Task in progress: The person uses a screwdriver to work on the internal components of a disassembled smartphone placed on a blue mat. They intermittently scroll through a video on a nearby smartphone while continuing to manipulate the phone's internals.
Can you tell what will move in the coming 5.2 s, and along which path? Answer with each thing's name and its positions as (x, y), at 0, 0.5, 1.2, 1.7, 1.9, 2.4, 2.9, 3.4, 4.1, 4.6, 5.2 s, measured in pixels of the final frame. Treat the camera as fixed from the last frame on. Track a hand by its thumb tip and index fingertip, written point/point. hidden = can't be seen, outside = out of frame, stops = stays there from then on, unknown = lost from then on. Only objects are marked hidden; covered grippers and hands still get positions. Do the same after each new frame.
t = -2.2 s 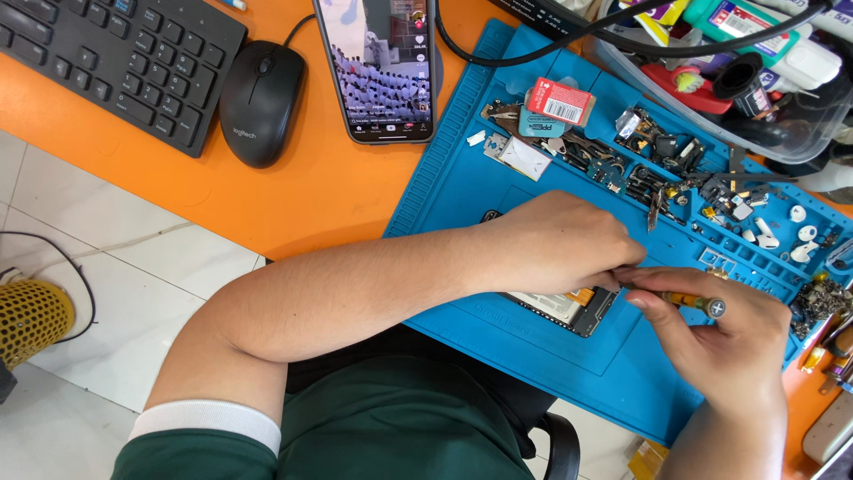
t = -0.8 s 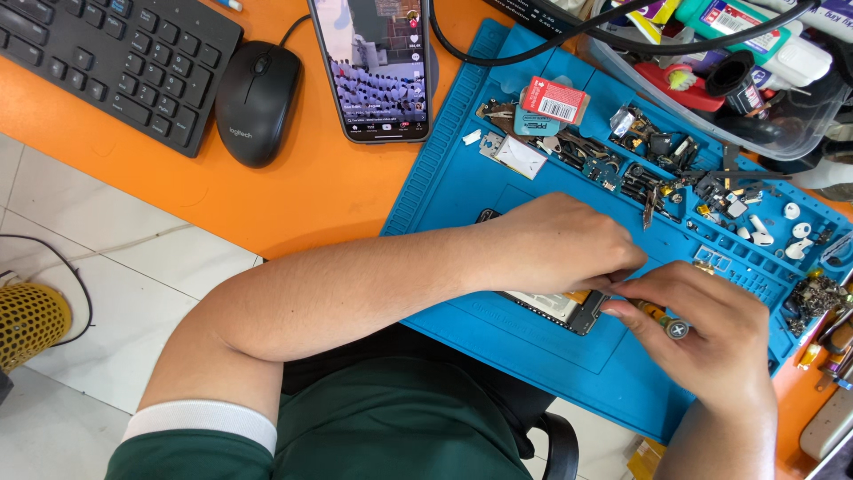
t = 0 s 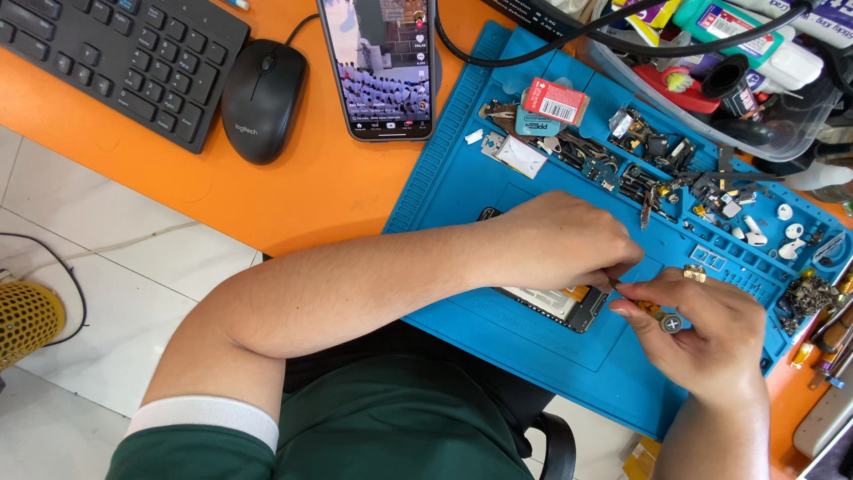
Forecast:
orange-handled precision screwdriver: (645, 305) (655, 299) (662, 296) (664, 296) (664, 296) (664, 297) (665, 299) (653, 310) (654, 303) (660, 295) (664, 290)
left hand: (602, 281)/(593, 276) (606, 283)/(598, 272) (612, 285)/(606, 271) (610, 286)/(607, 272) (611, 287)/(606, 273) (613, 287)/(609, 272) (613, 283)/(605, 271) (609, 280)/(597, 272) (611, 283)/(601, 272) (613, 283)/(607, 271) (621, 286)/(609, 271)
right hand: (613, 308)/(625, 293) (619, 299)/(639, 286) (622, 286)/(625, 281) (619, 286)/(621, 278) (621, 284)/(620, 279) (616, 285)/(619, 281) (614, 285)/(616, 280) (618, 299)/(623, 292) (627, 310)/(647, 296) (630, 290)/(630, 282) (625, 279)/(629, 276)

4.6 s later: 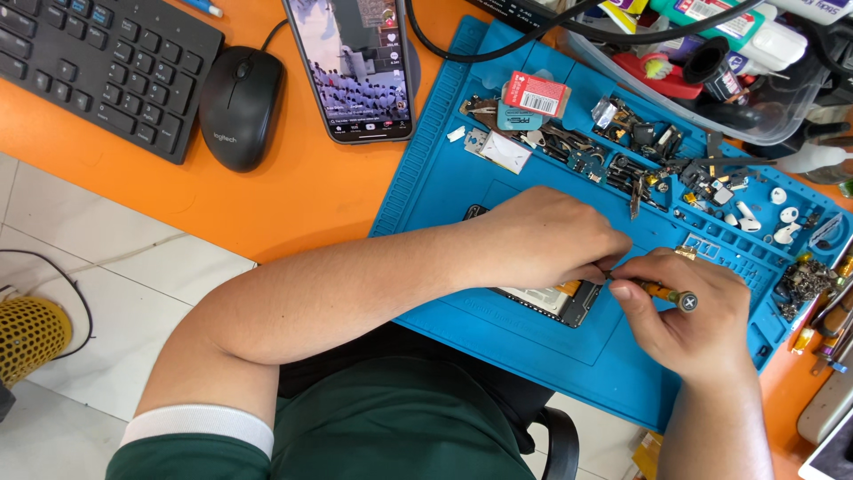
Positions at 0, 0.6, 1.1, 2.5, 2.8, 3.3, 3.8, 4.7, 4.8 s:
right hand: (619, 284)/(620, 275) (614, 272)/(618, 269) (610, 273)/(615, 269) stops

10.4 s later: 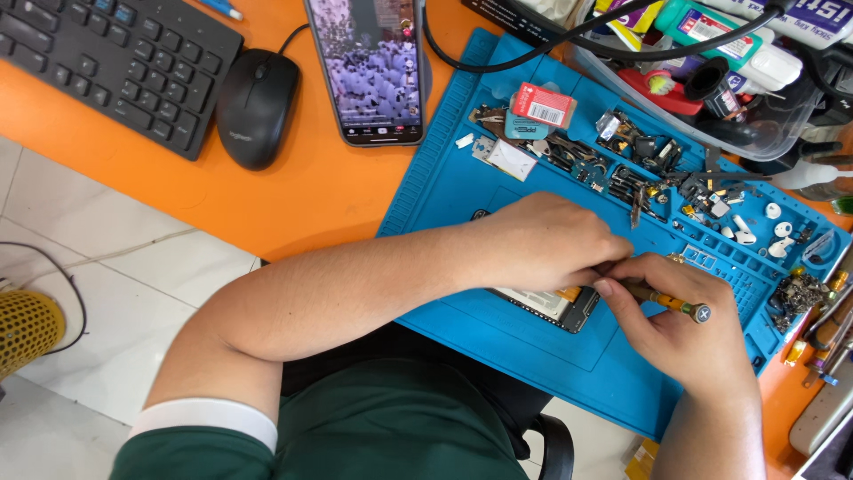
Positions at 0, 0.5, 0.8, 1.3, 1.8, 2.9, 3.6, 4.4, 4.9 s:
left hand: (607, 281)/(599, 270) (390, 208)/(395, 165) (368, 179)/(373, 139) (361, 167)/(373, 133) (355, 153)/(309, 80) (430, 93)/(315, 15) (429, 97)/(312, 16) (434, 95)/(317, 5) (431, 94)/(317, 2)

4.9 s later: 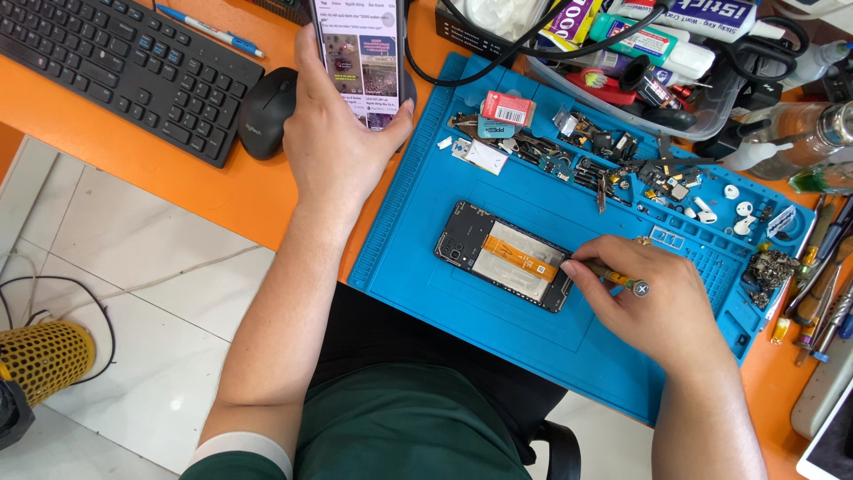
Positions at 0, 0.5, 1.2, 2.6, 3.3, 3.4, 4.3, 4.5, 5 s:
left hand: (409, 100)/(311, 29) (416, 121)/(323, 51) (404, 132)/(295, 68) (477, 232)/(453, 218) (481, 231)/(462, 212) (484, 237)/(470, 205) (485, 279)/(493, 210) (486, 273)/(490, 212) (484, 250)/(487, 212)
right hand: (571, 268)/(572, 262) (571, 268)/(571, 262) (568, 273)/(574, 266) (573, 264)/(581, 269) (576, 275)/(663, 175) (573, 274)/(637, 192) (587, 267)/(606, 248) (594, 265)/(605, 255) (609, 266)/(590, 247)

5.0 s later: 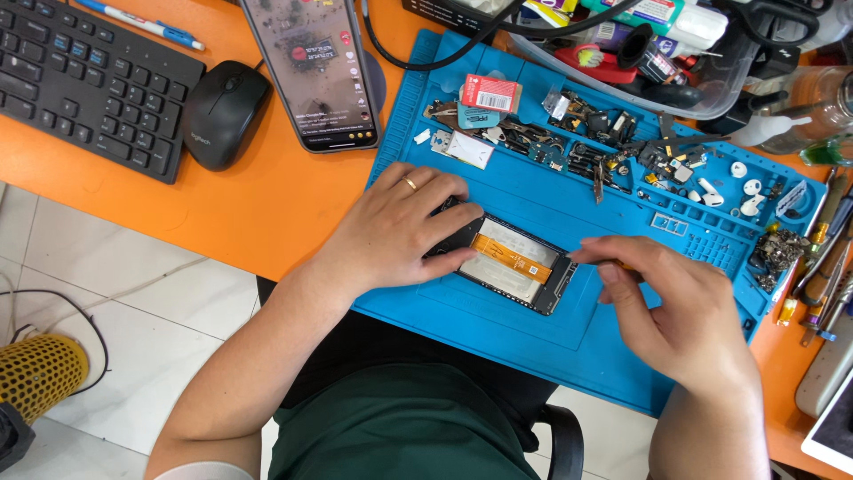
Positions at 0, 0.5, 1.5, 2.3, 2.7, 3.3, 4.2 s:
orange-handled precision screwdriver: (606, 263) (606, 270) (622, 261) (610, 260) (598, 252) (605, 250) (674, 239)
left hand: (475, 254)/(475, 213) (475, 251)/(475, 212) (518, 250)/(529, 224) (556, 257)/(563, 251) (569, 263)/(567, 252) (565, 262)/(570, 247) (571, 258)/(560, 246)
right hand: (610, 267)/(589, 248) (589, 282)/(608, 236) (614, 263)/(613, 243) (608, 273)/(608, 262) (606, 259)/(601, 247) (597, 257)/(613, 242) (671, 238)/(708, 218)

